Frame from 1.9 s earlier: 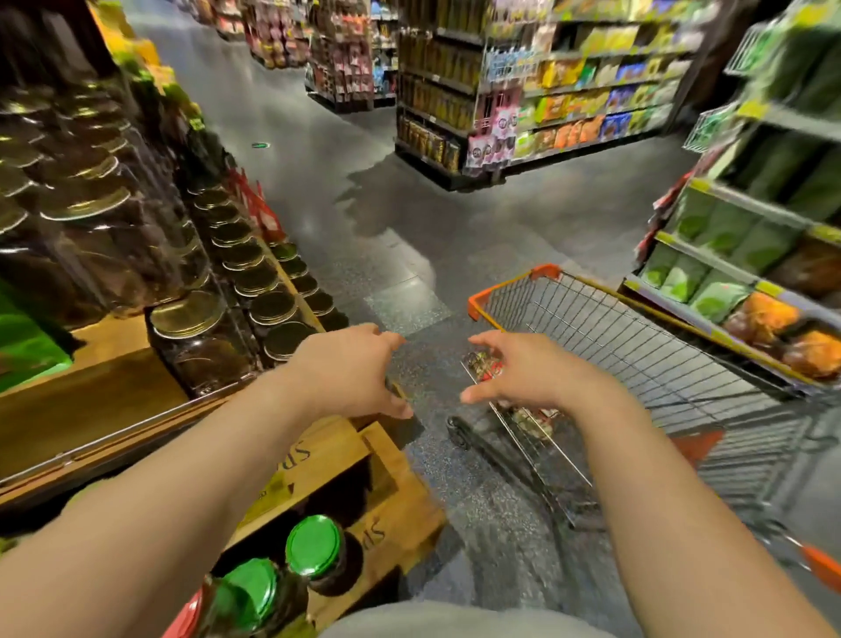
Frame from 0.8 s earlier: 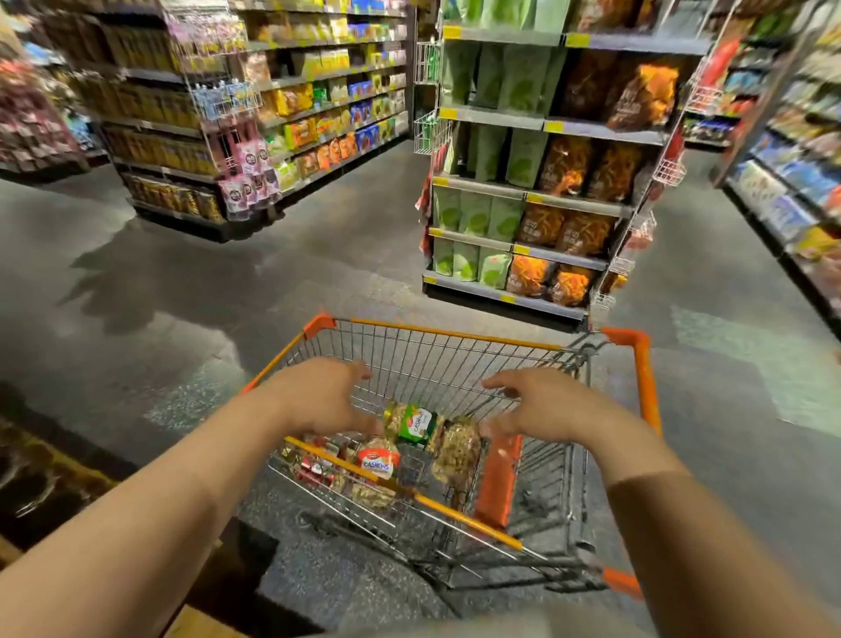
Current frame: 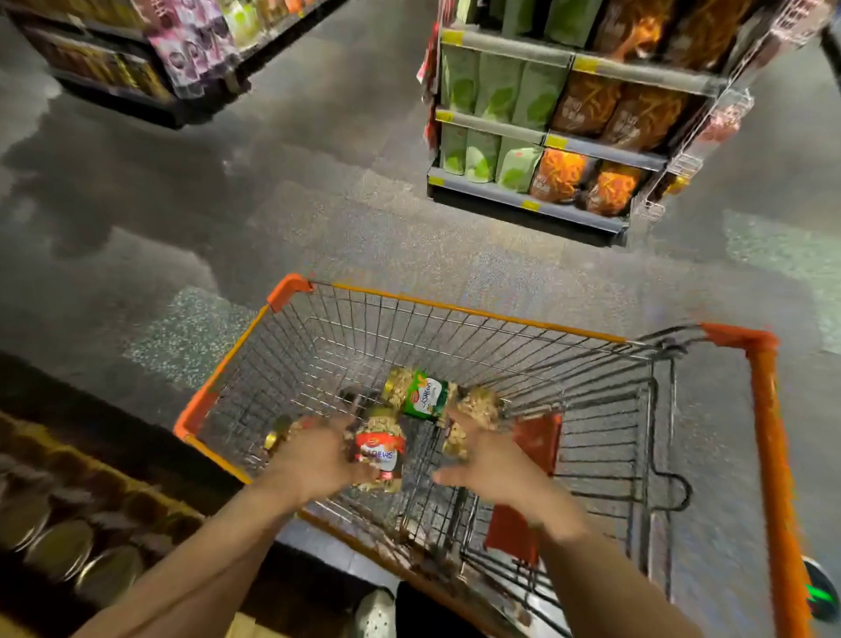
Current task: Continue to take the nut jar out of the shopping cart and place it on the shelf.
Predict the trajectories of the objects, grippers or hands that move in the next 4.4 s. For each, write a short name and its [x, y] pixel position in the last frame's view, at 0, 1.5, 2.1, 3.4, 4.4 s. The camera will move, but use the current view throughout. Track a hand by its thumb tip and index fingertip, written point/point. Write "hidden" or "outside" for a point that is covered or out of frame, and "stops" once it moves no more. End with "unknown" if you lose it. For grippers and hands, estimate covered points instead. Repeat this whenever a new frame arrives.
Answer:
red-label cashew jar with gold lid: [380, 450] [385, 461] [413, 435] outside hidden
left hand: [375, 472]/[355, 427] [400, 453]/[371, 421] [418, 426]/[384, 391] outside unknown
right hand: [431, 478]/[448, 403] [390, 478]/[410, 432] [413, 454]/[439, 400] outside/[302, 485] unknown

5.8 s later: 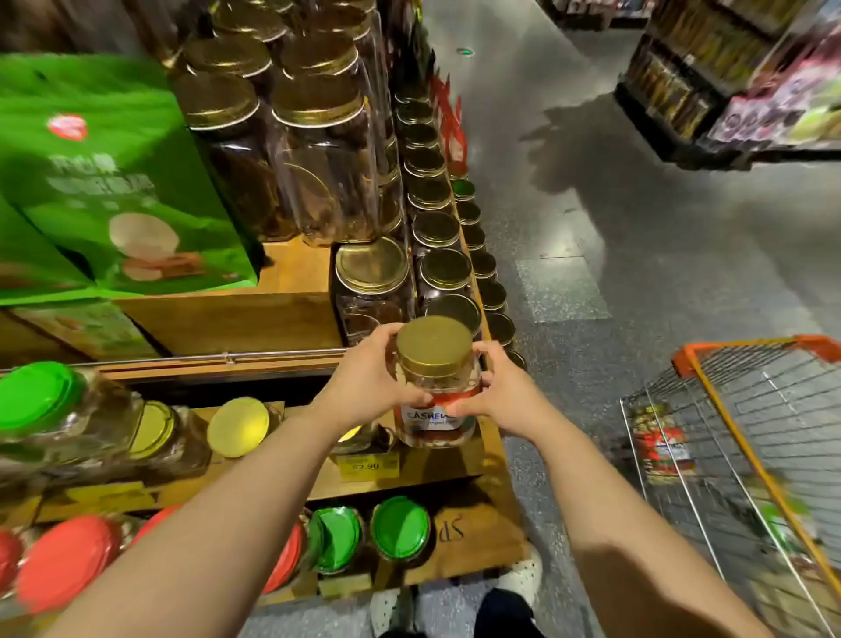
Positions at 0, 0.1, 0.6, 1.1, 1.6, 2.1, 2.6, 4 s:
red-label cashew jar with gold lid: [435, 381] [436, 382] [435, 388] [435, 397] [436, 408] [446, 405] hidden hidden
left hand: [433, 400]/[408, 327] [435, 403]/[411, 330] [428, 417]/[418, 346] [425, 427]/[420, 354] [422, 438]/[423, 369] [436, 436]/[444, 356] [669, 471]/[659, 382] outside
right hand: [443, 417]/[464, 352] [445, 417]/[463, 354] [440, 425]/[454, 374] [433, 432]/[448, 384] [438, 438]/[450, 394] [463, 452]/[486, 390] [685, 531]/[700, 467] outside

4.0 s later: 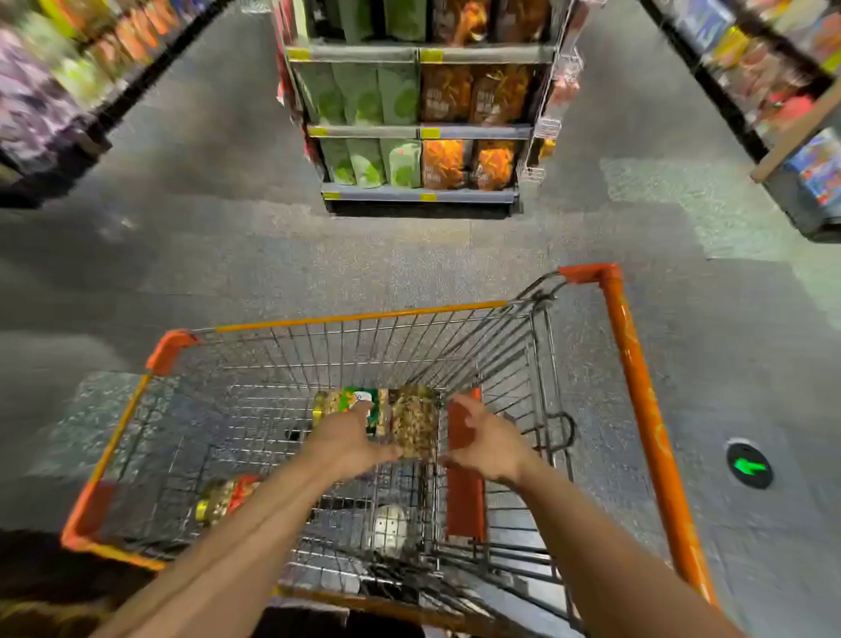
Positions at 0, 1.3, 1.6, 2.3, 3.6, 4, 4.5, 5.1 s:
red-label cashew jar with gold lid: [415, 421] [413, 423] [413, 423] [412, 427] [377, 381] [166, 581] hidden hidden
left hand: [407, 450]/[367, 404] [405, 443]/[391, 404] [411, 435]/[391, 400] [412, 431]/[393, 414] [413, 443]/[345, 395] outside unknown
right hand: [436, 463]/[453, 396] [409, 433]/[424, 403] [400, 438]/[432, 400] [402, 461]/[427, 410] [395, 418]/[420, 334] outside/[215, 433] unknown

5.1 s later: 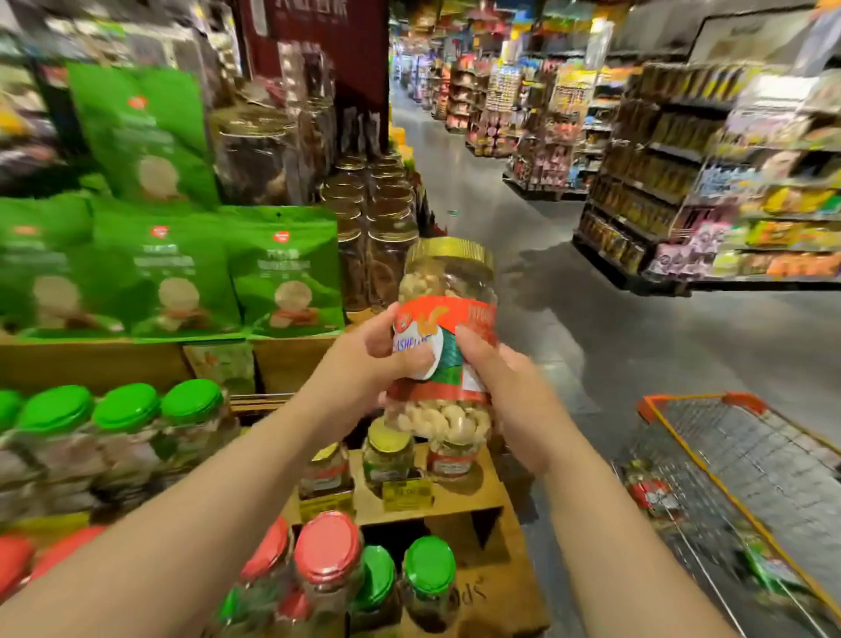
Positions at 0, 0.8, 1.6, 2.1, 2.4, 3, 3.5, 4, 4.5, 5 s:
red-label cashew jar with gold lid: [444, 339] [295, 342] [304, 404] [308, 410] [308, 408] [300, 401] [300, 401] hidden hidden hidden
left hand: [441, 356]/[416, 311] [278, 343]/[256, 316] [284, 424]/[269, 400] [293, 430]/[273, 406] [296, 429]/[274, 404] [307, 408]/[274, 358] [436, 421]/[434, 358] [771, 586]/[748, 486] outside outside
right hand: [448, 330]/[435, 339] [297, 342]/[313, 317] [319, 425]/[325, 379] [327, 433]/[330, 386] [325, 429]/[335, 377] [328, 426]/[361, 380] [465, 463]/[493, 419] [780, 636]/[810, 578] outside outside

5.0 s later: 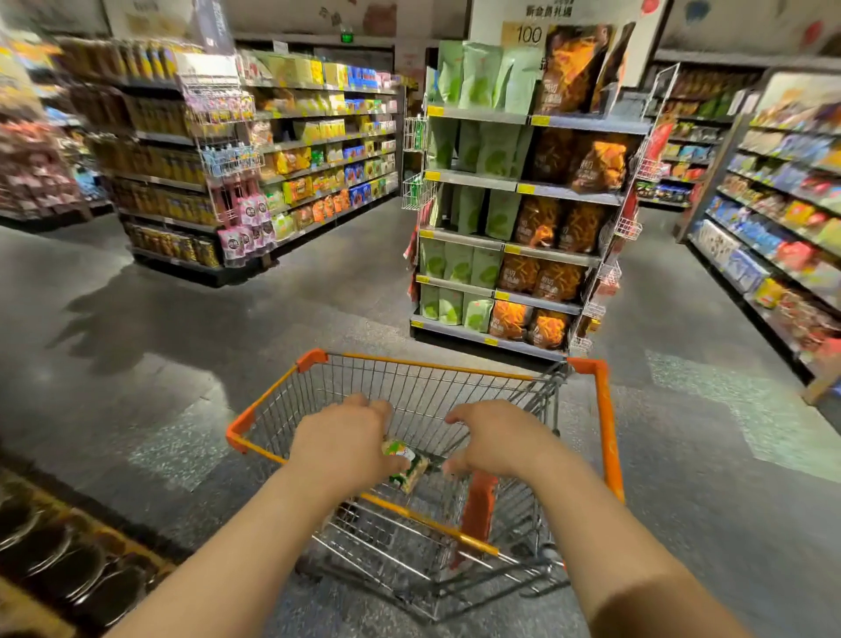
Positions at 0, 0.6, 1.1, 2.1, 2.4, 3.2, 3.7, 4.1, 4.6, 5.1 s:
green-label cashew jar with gold lid: [405, 464] [405, 464] [405, 464] [394, 463] [393, 467] [379, 418] [307, 367] [231, 375] [79, 558] outside
left hand: [418, 458]/[391, 405] [381, 416]/[363, 383] [392, 409]/[370, 383] [398, 457]/[364, 449] [402, 457]/[366, 455] [383, 412]/[350, 385] [314, 372]/[263, 324] [241, 385]/[162, 332] [124, 573]/outside unknown
right hand: [443, 467]/[444, 410] [414, 416]/[425, 387] [420, 418]/[427, 404] [405, 453]/[409, 445] [400, 453]/[405, 447] [390, 414]/[396, 405] [325, 376]/[336, 347] [248, 381]/[263, 326] [142, 552]/[125, 442] outside

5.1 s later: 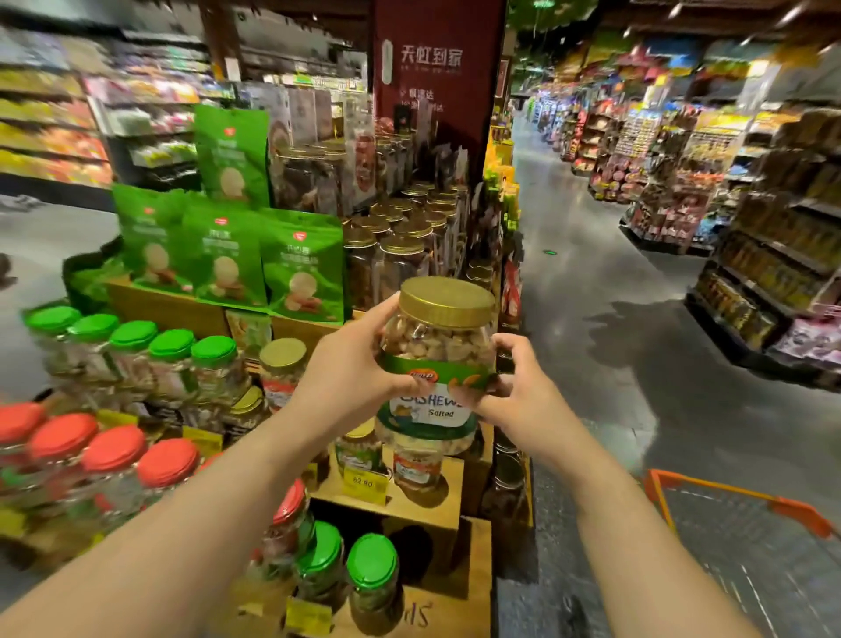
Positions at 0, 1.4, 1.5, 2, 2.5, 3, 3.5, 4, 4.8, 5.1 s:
green-label cashew jar with gold lid: [436, 364] [355, 372] [355, 375] [354, 382] [350, 382] [346, 377] [346, 377] hidden hidden hidden
left hand: [433, 387]/[407, 281] [348, 395]/[345, 356] [346, 397]/[344, 359] [344, 401]/[345, 361] [342, 401]/[342, 362] [353, 387]/[352, 339] [441, 431]/[464, 386] [649, 495]/[635, 447] [732, 582]/[705, 537] [699, 596]/[680, 546]
right hand: [452, 391]/[482, 337] [359, 392]/[382, 373] [360, 396]/[382, 374] [364, 406]/[383, 384] [350, 406]/[382, 379] [362, 404]/[401, 372] [451, 446]/[490, 416] [657, 506]/[701, 482] [729, 616]/[752, 624] [695, 633]/[719, 634]

